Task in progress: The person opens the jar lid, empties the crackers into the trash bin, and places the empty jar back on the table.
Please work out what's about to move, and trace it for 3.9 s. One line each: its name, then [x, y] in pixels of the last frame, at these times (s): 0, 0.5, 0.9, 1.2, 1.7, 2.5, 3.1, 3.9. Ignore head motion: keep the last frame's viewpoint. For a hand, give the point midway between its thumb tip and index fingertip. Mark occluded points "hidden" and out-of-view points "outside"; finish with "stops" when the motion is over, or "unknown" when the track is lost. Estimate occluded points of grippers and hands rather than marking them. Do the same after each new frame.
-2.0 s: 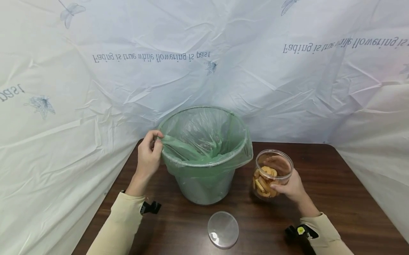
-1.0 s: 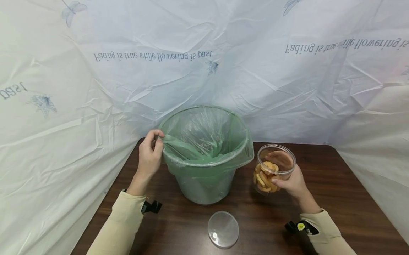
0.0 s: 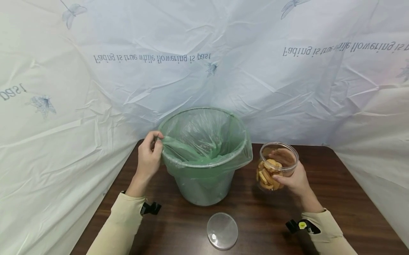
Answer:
clear plastic jar: [276, 167] [277, 164] [276, 161] [277, 159] [281, 153] [286, 144] [287, 142] [285, 136]
bunch of round crackers: [270, 174] [271, 172] [271, 169] [272, 166] [276, 161] [281, 152] [283, 150] [282, 144]
right hand: [278, 164] [279, 160] [278, 157] [278, 156] [282, 151] [287, 143] [289, 141] [287, 136]

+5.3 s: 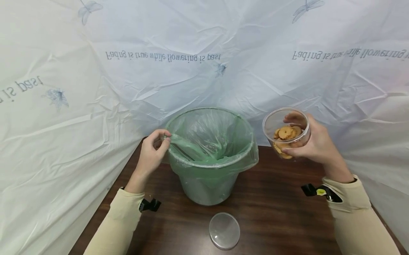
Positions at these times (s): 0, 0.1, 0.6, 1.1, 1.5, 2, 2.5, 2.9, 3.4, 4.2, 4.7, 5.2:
clear plastic jar: [287, 134] [286, 133] [283, 130] [279, 127] [274, 125] [270, 122] [265, 121] [263, 120] [261, 120] [257, 119] [255, 118] [253, 118]
bunch of round crackers: [287, 141] [286, 140] [285, 136] [281, 132] [277, 130] [274, 127] [270, 126] [268, 125] [268, 124] [265, 122] [264, 121] [262, 121]
right hand: [289, 134] [288, 134] [285, 132] [280, 130] [276, 128] [273, 125] [267, 124] [265, 124] [264, 122] [260, 120] [258, 120] [255, 119]

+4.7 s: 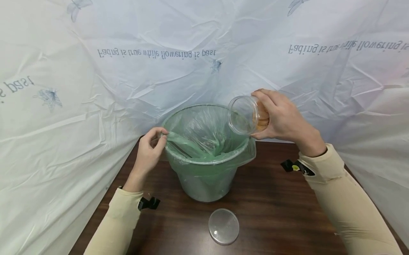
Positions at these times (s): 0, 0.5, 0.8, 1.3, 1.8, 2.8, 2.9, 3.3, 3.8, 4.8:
clear plastic jar: [252, 115] [250, 115] [249, 115] [247, 116] [245, 114] [243, 114] [243, 114] [242, 113] [241, 112] [243, 108]
bunch of round crackers: [261, 117] [259, 117] [257, 117] [254, 118] [251, 118] [244, 120] [241, 122] [240, 122] [239, 122] [239, 118]
right hand: [255, 116] [252, 115] [251, 116] [247, 117] [244, 117] [240, 118] [239, 118] stops

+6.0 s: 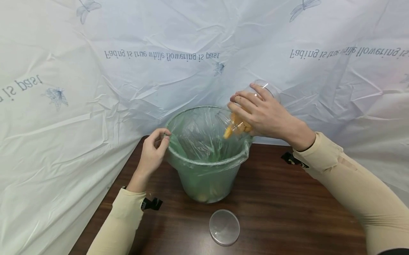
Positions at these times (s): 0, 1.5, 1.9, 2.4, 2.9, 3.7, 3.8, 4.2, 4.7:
clear plastic jar: [247, 109] [245, 106] [245, 106] [245, 106] [244, 106] [242, 106] [241, 106] [240, 108] [237, 107]
bunch of round crackers: [240, 122] [239, 118] [239, 118] [239, 119] [238, 119] [236, 119] [236, 119] [235, 122] [227, 130]
right hand: [241, 120] [237, 112] [236, 112] [234, 110] [232, 106] [228, 108] [227, 109] [225, 112] [224, 108]

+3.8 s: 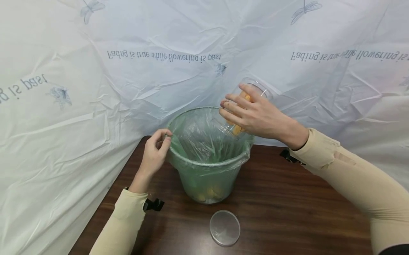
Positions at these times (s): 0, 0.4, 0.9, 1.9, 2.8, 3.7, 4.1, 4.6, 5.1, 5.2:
clear plastic jar: [243, 107] [242, 109] [239, 108] [236, 110] [235, 105] [233, 104] [233, 105] [233, 104] [235, 103] [236, 103]
bunch of round crackers: [238, 120] [237, 122] [229, 130] [228, 130] [226, 127] [228, 125] [218, 149] [207, 188] stops
right hand: [230, 109] [227, 112] [227, 109] [223, 110] [219, 107] [218, 105] [218, 109] [217, 108] [221, 106] [222, 105]

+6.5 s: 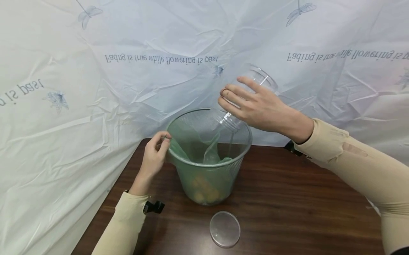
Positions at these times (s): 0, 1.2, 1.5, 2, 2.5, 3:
clear plastic jar: [245, 98] [254, 95] [258, 95] [263, 94] [268, 95] [276, 93]
right hand: [228, 98] [245, 97] [250, 99] [258, 94] [264, 93] [274, 92]

